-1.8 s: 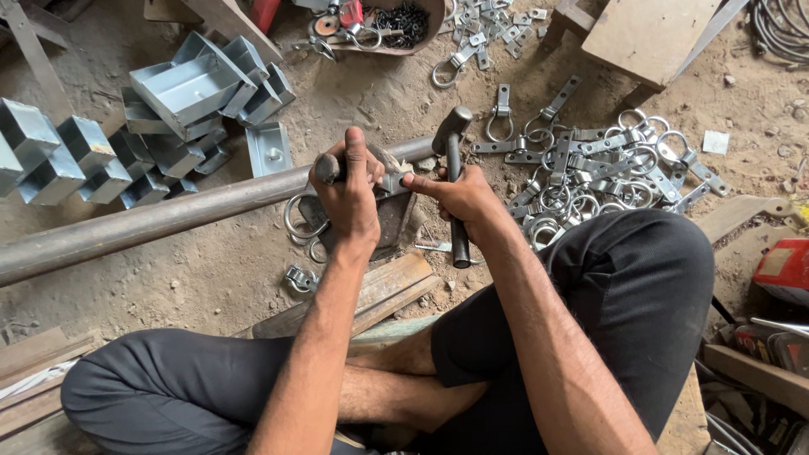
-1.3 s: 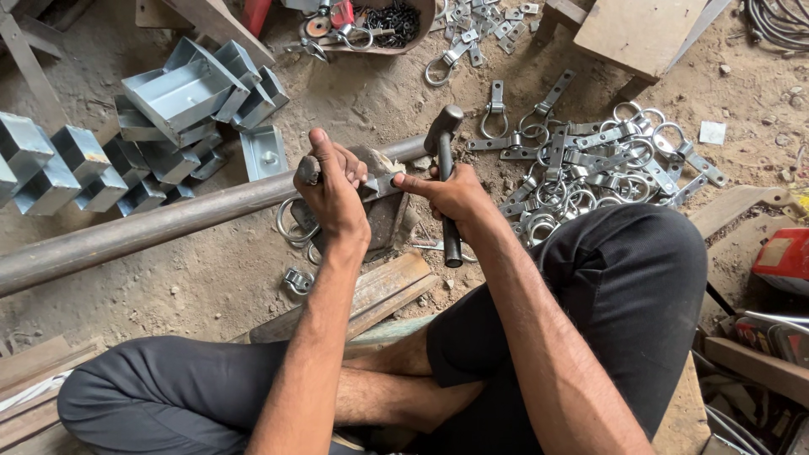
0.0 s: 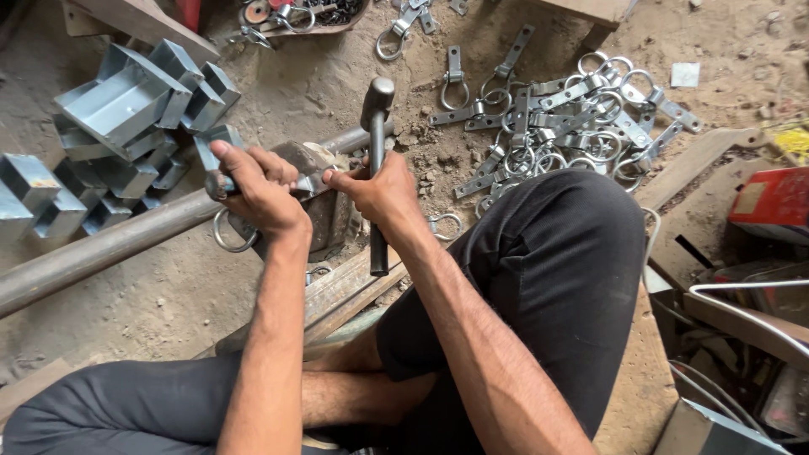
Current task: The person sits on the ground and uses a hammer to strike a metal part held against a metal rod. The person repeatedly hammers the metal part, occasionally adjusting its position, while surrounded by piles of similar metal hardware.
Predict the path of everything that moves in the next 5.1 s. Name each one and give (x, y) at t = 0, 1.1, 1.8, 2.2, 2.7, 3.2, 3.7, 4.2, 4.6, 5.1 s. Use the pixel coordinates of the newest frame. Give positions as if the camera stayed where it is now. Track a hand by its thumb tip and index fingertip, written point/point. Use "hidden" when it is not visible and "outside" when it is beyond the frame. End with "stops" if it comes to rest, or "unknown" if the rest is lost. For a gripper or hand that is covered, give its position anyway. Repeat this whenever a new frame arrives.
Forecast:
dark steel hammer: (377, 139) (374, 144) (375, 154) (373, 134) (418, 173) (378, 228) (458, 234) (461, 236) (460, 233) (393, 246)
steel punch: (227, 185) (255, 189) (277, 187) (302, 188) (320, 187) (313, 180) (218, 207) (245, 201) (270, 187) (302, 171)
metal strap bracket with ring: (301, 188) (243, 224) (247, 224) (256, 235) stops
left hand: (212, 145)/(257, 178) (252, 144)/(291, 182) (269, 155)/(308, 174) (293, 162)/(325, 176) (302, 165)/(336, 181) (292, 160)/(327, 179) (199, 174)/(248, 204) (231, 168)/(275, 196) (261, 158)/(305, 176) (290, 148)/(324, 173)
right hand: (326, 176)/(356, 180) (329, 180)/(355, 189) (338, 188)/(364, 197) (384, 195)/(383, 211) (371, 276)/(379, 286) (401, 284)/(401, 306) (481, 284)/(455, 307) (484, 280)/(458, 304) (480, 281)/(454, 302) (403, 293)/(405, 314)

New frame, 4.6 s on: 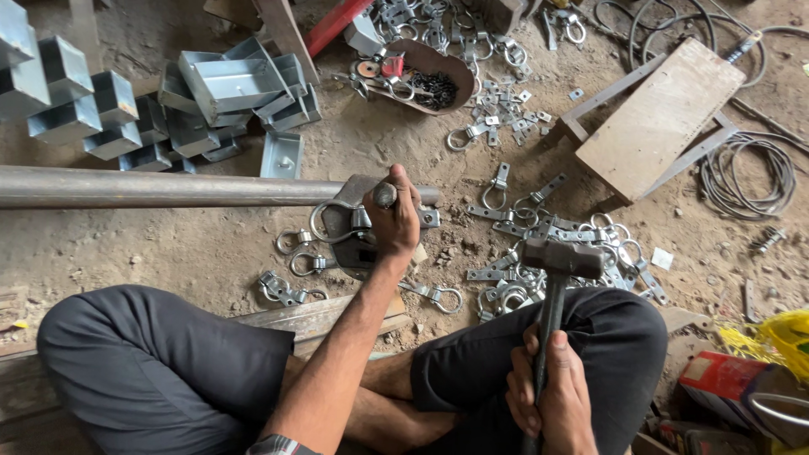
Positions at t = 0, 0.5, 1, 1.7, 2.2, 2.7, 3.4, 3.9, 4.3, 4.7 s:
dark steel hammer: (556, 291) (506, 281) (492, 206) (534, 312) (528, 311) (512, 308) (458, 233) (524, 346) (510, 345) (518, 351)
steel punch: (386, 197) (413, 197) (416, 201) (334, 191) (358, 198) (409, 197) (409, 203) (359, 199) (368, 194) (388, 201)
left hand: (399, 172)/(414, 202) (419, 176)/(426, 206) (419, 181)/(427, 209) (345, 159)/(364, 196) (368, 171)/(388, 205) (414, 176)/(420, 205) (419, 190)/(423, 216) (374, 170)/(384, 205) (381, 170)/(397, 203) (401, 178)/(412, 211)
right hand: (565, 333)/(528, 346) (505, 320)/(486, 342) (489, 267)/(479, 283) (546, 353)/(512, 372) (545, 349)/(512, 371) (514, 347)/(487, 368) (473, 296)/(460, 310) (535, 385)/(511, 401) (522, 381)/(498, 405) (534, 396)/(506, 415)

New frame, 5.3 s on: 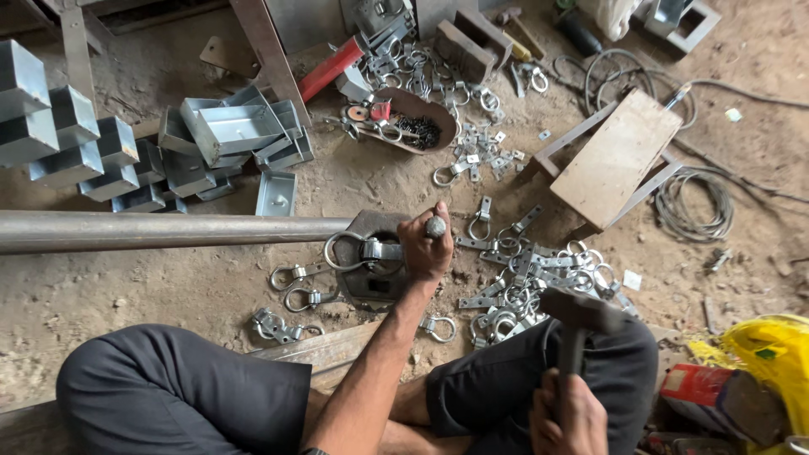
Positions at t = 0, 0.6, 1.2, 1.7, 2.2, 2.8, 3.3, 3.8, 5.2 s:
dark steel hammer: (573, 341) (486, 260) (621, 394) (605, 409) (593, 400) (590, 252) (627, 365) (593, 375) (609, 361)
steel punch: (434, 229) (433, 236) (367, 219) (389, 220) (419, 228) (446, 233) (386, 225) (384, 227) (406, 229)
left hand: (437, 209)/(441, 236) (444, 219)/(449, 237) (380, 195)/(397, 230) (402, 199)/(413, 232) (429, 207)/(429, 236) (450, 215)/(447, 243) (399, 204)/(412, 235) (398, 204)/(411, 239) (412, 210)/(421, 235)
right hand: (575, 377)/(549, 380) (503, 316)/(484, 321) (597, 403)/(577, 405) (588, 421)/(573, 420) (577, 425)/(567, 419) (528, 293)/(509, 329) (621, 395)/(590, 406) (610, 403)/(578, 387) (603, 403)/(576, 417)

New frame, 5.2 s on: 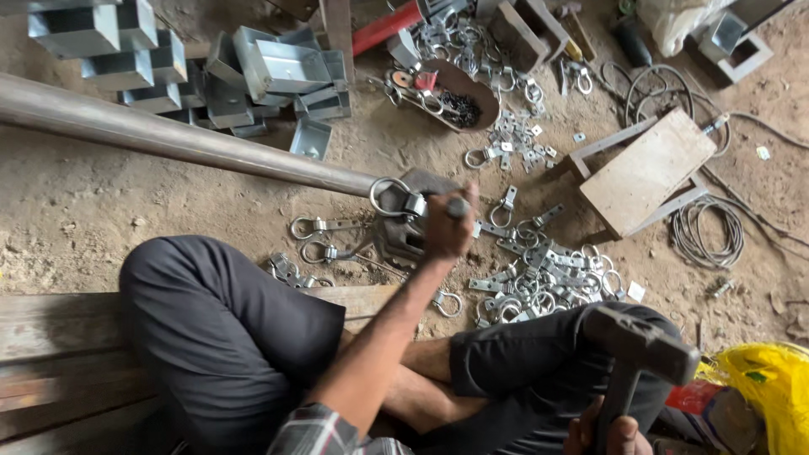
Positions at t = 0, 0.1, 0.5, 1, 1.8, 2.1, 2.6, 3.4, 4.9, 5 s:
dark steel hammer: (626, 375) (618, 386) (596, 375) (580, 365) (531, 231) (597, 358) (584, 388) (588, 389) (630, 404) (626, 400)
steel punch: (456, 209) (435, 195) (437, 184) (467, 185) (481, 207) (465, 187) (439, 190) (463, 205) (427, 185) (431, 188)
left hand: (468, 190)/(468, 217) (448, 173)/(454, 205) (455, 164)/(459, 201) (483, 171)/(479, 201) (495, 197)/(488, 222) (480, 174)/(478, 206) (459, 172)/(460, 207) (486, 193)/(474, 221) (449, 170)/(453, 207) (454, 172)/(455, 208)
right hand: (613, 414)/(581, 422) (620, 422)/(581, 429) (609, 410)/(573, 430) (594, 401)/(558, 424) (545, 271)/(524, 300) (607, 405)/(574, 427) (600, 423)/(567, 432) (590, 435)/(565, 450) (651, 425)/(606, 439) (646, 425)/(605, 435)

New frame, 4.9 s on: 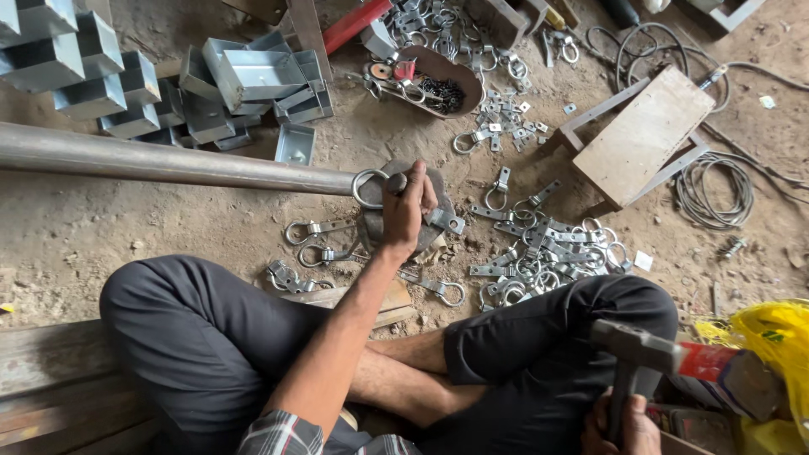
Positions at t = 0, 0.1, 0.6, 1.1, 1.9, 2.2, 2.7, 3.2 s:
dark steel hammer: (626, 375) (623, 371) (619, 370) (612, 373) (473, 236) (563, 357) (558, 378) (576, 373)
steel punch: (397, 185) (402, 186) (425, 187) (433, 208) (432, 222) (440, 218) (341, 241) (340, 238)
left hand: (417, 166)/(426, 202) (422, 168)/(429, 203) (444, 173)/(444, 208) (454, 191)/(447, 221) (454, 216)/(451, 217) (457, 197)/(452, 228) (354, 220)/(357, 210) (339, 246)/(335, 219)
right hand: (648, 394)/(606, 412) (645, 393)/(607, 408) (641, 390)/(604, 415) (617, 405)/(603, 402) (492, 270)/(490, 292) (553, 410)/(568, 386) (542, 401)/(540, 414) (564, 399)/(560, 414)

